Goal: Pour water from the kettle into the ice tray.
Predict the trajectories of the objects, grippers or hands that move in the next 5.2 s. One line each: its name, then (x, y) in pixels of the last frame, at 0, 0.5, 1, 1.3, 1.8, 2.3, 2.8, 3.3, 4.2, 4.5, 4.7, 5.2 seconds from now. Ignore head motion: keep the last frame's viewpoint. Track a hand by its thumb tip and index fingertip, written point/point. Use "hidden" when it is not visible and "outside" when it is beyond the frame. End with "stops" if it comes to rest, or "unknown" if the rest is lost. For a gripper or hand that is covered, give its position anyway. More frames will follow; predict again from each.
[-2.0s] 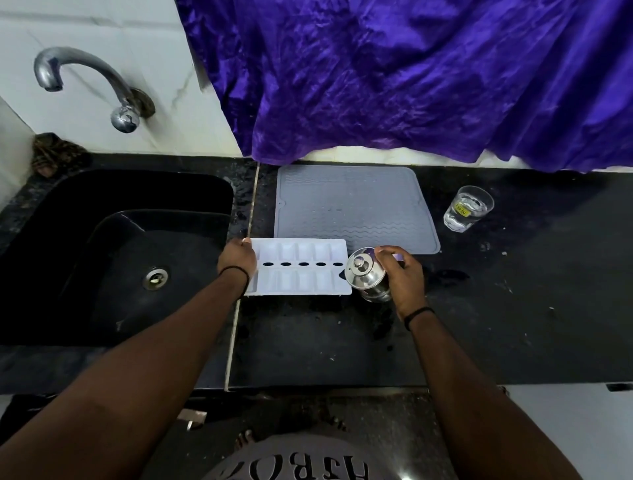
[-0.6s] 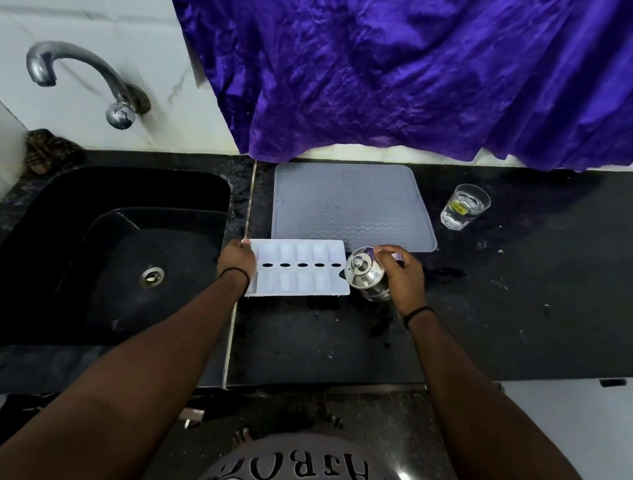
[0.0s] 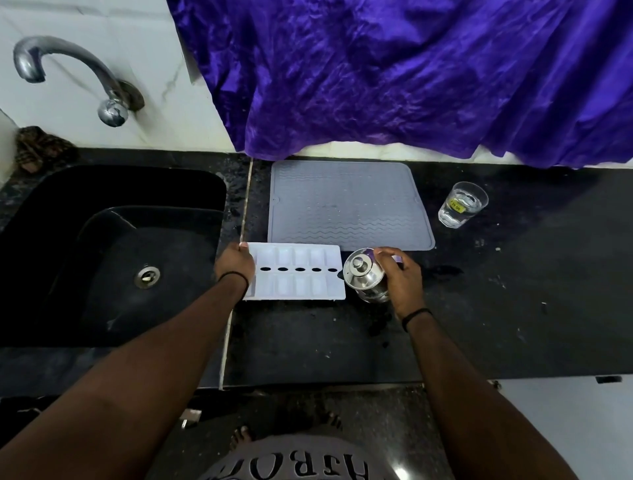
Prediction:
small steel kettle: (367, 274) (368, 274) (367, 278) (366, 277) (366, 277) (365, 268) (361, 258) stops
left hand: (241, 243)/(239, 250) (241, 248)/(237, 257) (239, 252)/(232, 257) (238, 254)/(231, 258) (237, 254)/(229, 259) (239, 257)/(235, 266) stops
right hand: (375, 253)/(372, 254) (377, 253)/(375, 252) (375, 257)/(374, 257) (374, 256)/(373, 256) (375, 256)/(373, 257) (376, 247)/(374, 245) (373, 237)/(371, 237) (370, 233)/(370, 234) stops

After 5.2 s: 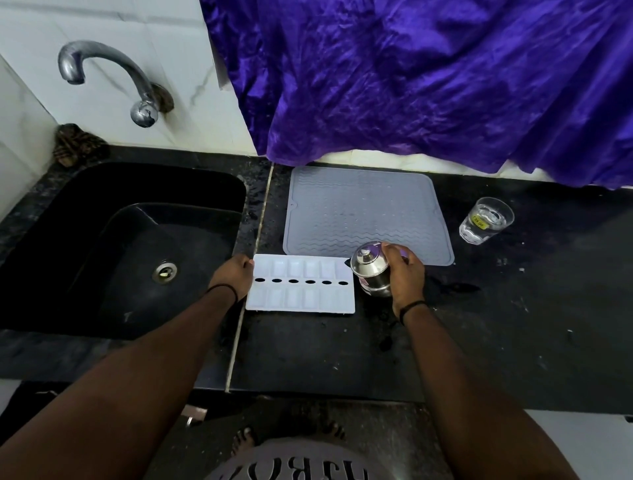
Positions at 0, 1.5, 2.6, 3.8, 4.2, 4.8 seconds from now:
right hand: (383, 247)/(383, 248) (384, 246)/(384, 248) (371, 238)/(372, 239) stops

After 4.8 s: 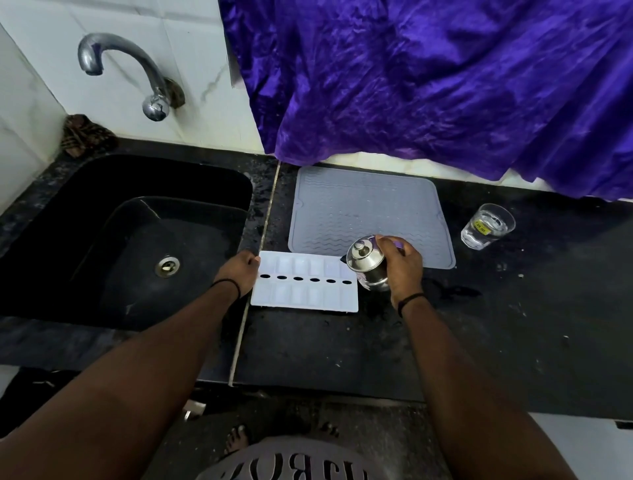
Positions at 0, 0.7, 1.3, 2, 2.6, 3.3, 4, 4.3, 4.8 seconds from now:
small steel kettle: (369, 261) (355, 257) (352, 256) (353, 256) (352, 256) (334, 249) stops
right hand: (378, 238)/(378, 240) (362, 233)/(361, 236) (359, 231)/(359, 234) (359, 232)/(359, 237) (359, 230)/(359, 234) (339, 223)/(339, 228) stops

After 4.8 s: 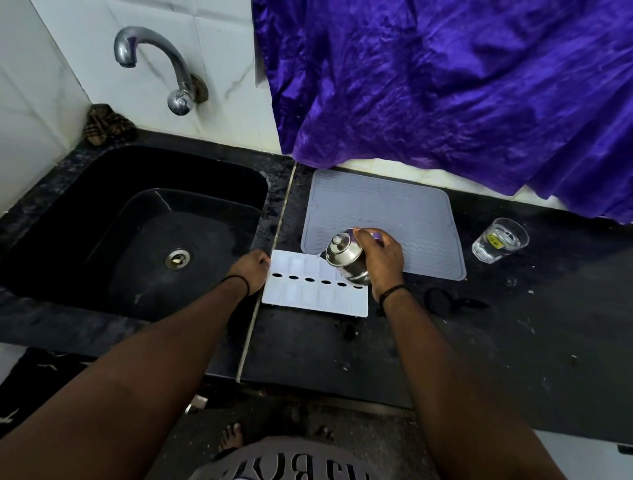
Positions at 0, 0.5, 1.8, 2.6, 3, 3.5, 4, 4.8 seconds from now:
small steel kettle: (348, 255) (348, 256) (331, 249) (331, 251) (330, 252) (330, 252) (325, 247) (312, 249)
right hand: (355, 230)/(355, 234) (356, 231)/(355, 236) (338, 222)/(337, 228) (337, 223)/(336, 229) (336, 224)/(336, 229) (337, 226)/(337, 232) (331, 222)/(331, 229) (316, 222)/(316, 225)

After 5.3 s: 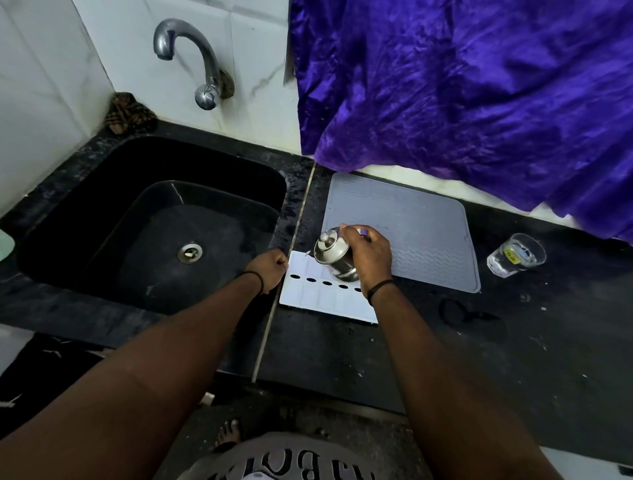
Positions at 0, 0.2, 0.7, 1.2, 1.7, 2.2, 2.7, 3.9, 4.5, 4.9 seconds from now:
small steel kettle: (336, 253) (336, 253) (336, 254) (337, 255) (341, 256) (341, 279) (331, 283) (332, 284) (331, 284) (345, 285)
left hand: (284, 264)/(284, 268) (284, 263)/(284, 268) (284, 263)/(284, 268) (284, 265)/(284, 269) (282, 266)/(284, 271) (282, 276)/(279, 283) stops
right hand: (343, 226)/(341, 231) (343, 226)/(341, 232) (343, 226)/(342, 230) (344, 226)/(342, 231) (348, 230)/(347, 238) (346, 253)/(347, 261) (335, 252)/(336, 256) (334, 254)/(335, 256) (333, 253)/(334, 255) (351, 260)/(352, 267)

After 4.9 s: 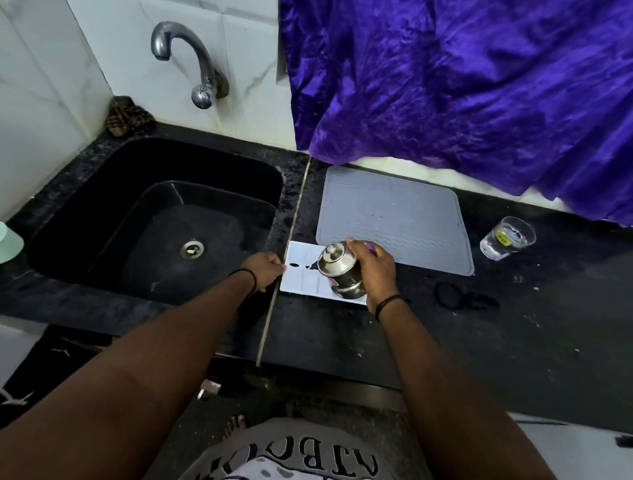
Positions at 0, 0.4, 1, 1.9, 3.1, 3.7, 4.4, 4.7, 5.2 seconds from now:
small steel kettle: (341, 268) (346, 274) (344, 274) (345, 274) (363, 277) stops
right hand: (347, 244)/(347, 250) (351, 247)/(351, 252) (346, 246)/(348, 249) (346, 246)/(348, 249) (369, 251)/(371, 260) (365, 249)/(365, 254) (363, 247)/(364, 250) stops

